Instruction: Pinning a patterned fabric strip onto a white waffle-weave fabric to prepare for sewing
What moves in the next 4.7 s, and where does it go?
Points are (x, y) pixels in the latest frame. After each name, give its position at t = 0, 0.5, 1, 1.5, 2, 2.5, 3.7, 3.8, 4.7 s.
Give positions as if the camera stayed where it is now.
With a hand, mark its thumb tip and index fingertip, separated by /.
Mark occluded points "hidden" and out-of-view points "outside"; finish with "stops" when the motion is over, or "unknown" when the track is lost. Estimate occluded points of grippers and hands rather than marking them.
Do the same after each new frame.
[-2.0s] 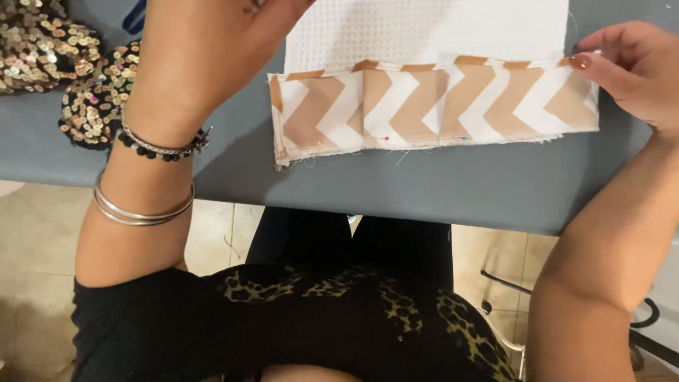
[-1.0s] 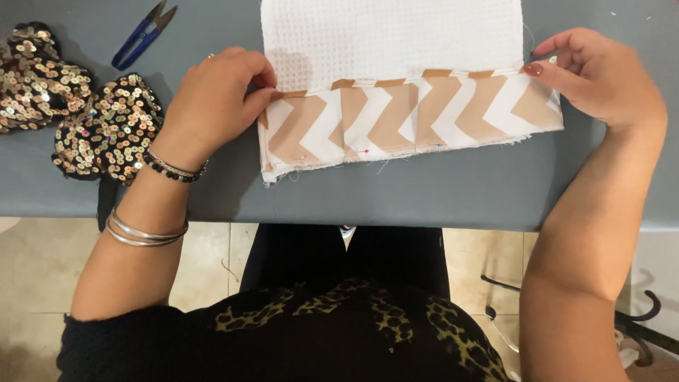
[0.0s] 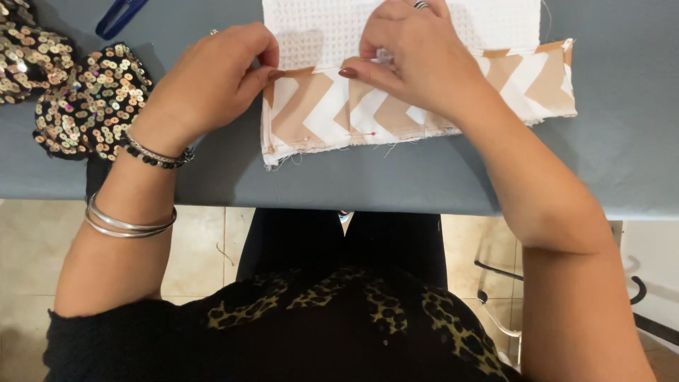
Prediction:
tan and white chevron fabric strip: (418, 102) (417, 97) (416, 95) (418, 99) (423, 93) (422, 95) (419, 91) (419, 91) (396, 90)
red-headed sewing pin: (369, 134) (369, 134) (369, 134) (369, 135) (373, 98) (377, 55) (340, 66) (342, 62) hidden
left hand: (268, 73)/(267, 69) (278, 79)/(276, 61) (326, 130)/(334, 114) (371, 85)/(344, 96) (361, 87)/(346, 94) (355, 84)/(343, 94) (343, 119)/(363, 98) (345, 115)/(362, 105) (356, 100)/(347, 75)
right hand: (345, 68)/(374, 61) (356, 63)/(376, 63) (382, 65)/(385, 53) (374, 140)/(377, 136) (400, 122)/(400, 127) (389, 53)/(371, 44) (359, 59)/(360, 61) (355, 57)/(363, 55) (375, 126)/(369, 123)

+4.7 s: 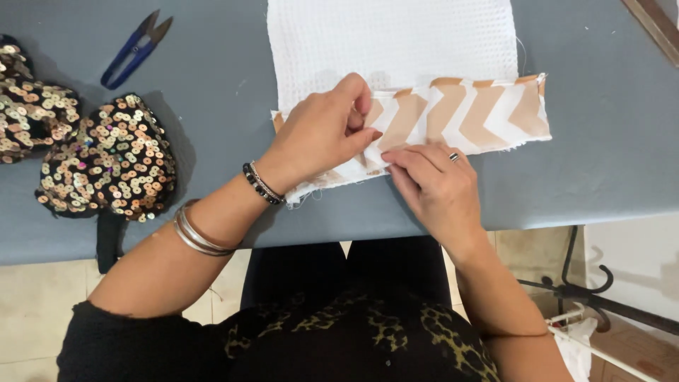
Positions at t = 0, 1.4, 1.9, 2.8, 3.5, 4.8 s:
tan and white chevron fabric strip: (412, 127) (411, 124) (411, 126) (419, 124) (402, 127) (397, 132)
left hand: (372, 137)/(363, 115) (369, 108)/(350, 101) (371, 118)/(355, 116) (373, 156)/(368, 119) (362, 169)/(364, 120) (363, 172)/(361, 125)
right hand: (393, 161)/(389, 159) (379, 165)/(378, 164) (374, 165)/(374, 167) (381, 165)/(379, 170) (400, 166)/(386, 165) (361, 86)/(362, 90)

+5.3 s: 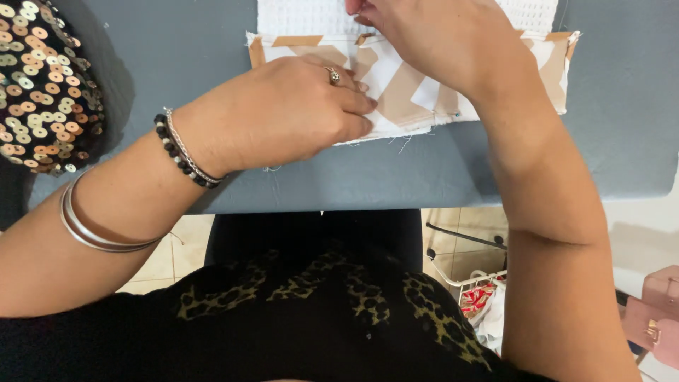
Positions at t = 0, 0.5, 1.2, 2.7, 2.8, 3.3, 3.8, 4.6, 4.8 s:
tan and white chevron fabric strip: (410, 83) (403, 83) stops
left hand: (324, 113)/(340, 128) (323, 125)/(353, 140) (322, 132)/(350, 144) (329, 128)/(352, 147) (332, 127)/(360, 146) (325, 130)/(356, 148) (323, 137)/(355, 149) (315, 130)/(309, 150) (312, 133)/(311, 150)

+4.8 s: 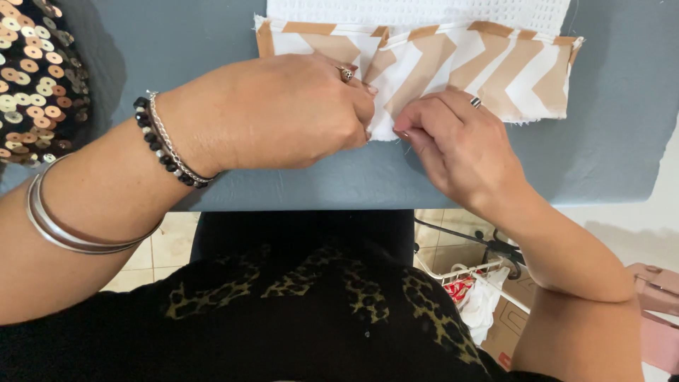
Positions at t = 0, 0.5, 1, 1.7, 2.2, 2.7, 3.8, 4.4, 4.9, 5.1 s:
tan and white chevron fabric strip: (417, 79) (418, 77) (414, 77) (418, 75) (449, 68) (434, 49) (451, 92) (440, 89) (449, 90) (449, 91)
blue-headed sewing pin: hidden hidden hidden hidden hidden hidden (481, 141) (553, 127) (523, 117) (517, 125)
left hand: (321, 124)/(319, 142) (323, 123)/(323, 144) (324, 121)/(329, 139) (342, 122)/(354, 120) (329, 116)/(387, 120) (335, 93)/(382, 99) (439, 145)/(449, 119) (437, 137)/(446, 128) (399, 142)/(423, 132) (402, 140)/(426, 130)
right hand: (410, 126)/(403, 126) (414, 112)/(401, 117) (407, 114)/(390, 120) (391, 124)/(402, 119) unknown

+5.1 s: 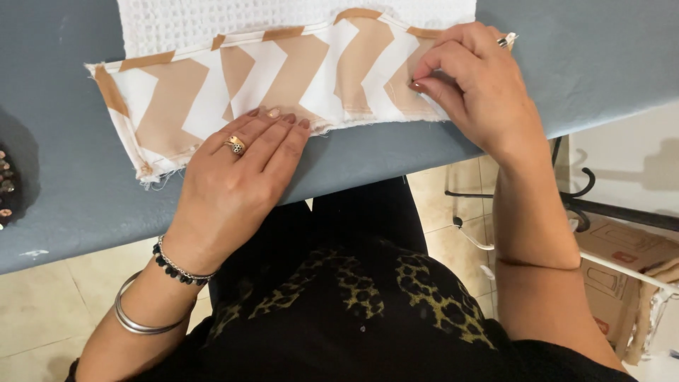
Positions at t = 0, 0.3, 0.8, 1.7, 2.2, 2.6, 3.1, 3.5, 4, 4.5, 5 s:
tan and white chevron fabric strip: (308, 81) (314, 81) (321, 82) (321, 82) (311, 85) (315, 90) (325, 84) (328, 89) (329, 88) (323, 87) (315, 86)
blue-headed sewing pin: (414, 85) (426, 98) (457, 110) (452, 67) (435, 50) (537, 8) (540, 16) (542, 22) stops
left hand: (281, 140)/(302, 124) (309, 139)/(324, 105) (340, 139)/(350, 114) (356, 140)/(363, 113) (352, 145)/(358, 116) (348, 147)/(358, 115) (353, 144)/(363, 112) (367, 118)/(373, 120) (383, 126)/(377, 111) (369, 104)/(374, 126) (379, 114)/(377, 121)
right hand: (423, 78)/(420, 77) (430, 101)/(435, 90) (467, 95)/(464, 94) (458, 83)/(462, 84) (448, 62)/(453, 69) (546, 15)/(549, 9) (557, 4)/(567, 18) (420, 104)/(428, 92) (402, 119)/(399, 107) (431, 94)/(420, 91) (411, 97)/(410, 95)

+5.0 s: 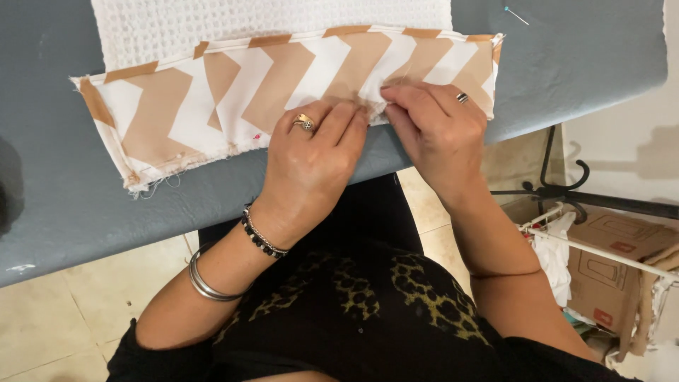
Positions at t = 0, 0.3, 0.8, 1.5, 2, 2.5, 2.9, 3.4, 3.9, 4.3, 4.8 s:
tan and white chevron fabric strip: (295, 87) (292, 85) (279, 87) (279, 87) (290, 90) (279, 86) (292, 86) (296, 89) (287, 85) (279, 85) (276, 88)
left hand: (359, 111)/(358, 118) (364, 121)/(355, 104) (358, 126)/(354, 119) (326, 128)/(354, 119) (339, 134)/(353, 120) (334, 140)/(353, 118) (336, 121)/(380, 79) (338, 97)/(353, 106) (325, 96)/(346, 104) (345, 97)/(347, 106) (338, 104)/(349, 88)
right hand: (391, 93)/(390, 91) (415, 87)/(401, 80) (376, 99)/(365, 98) (372, 108)/(360, 104) (360, 71)/(365, 39) (351, 44)/(362, 18) (399, 101)/(388, 91) (404, 96)/(383, 79) (376, 107)/(376, 74) (390, 91)/(381, 80) (384, 100)/(376, 93)

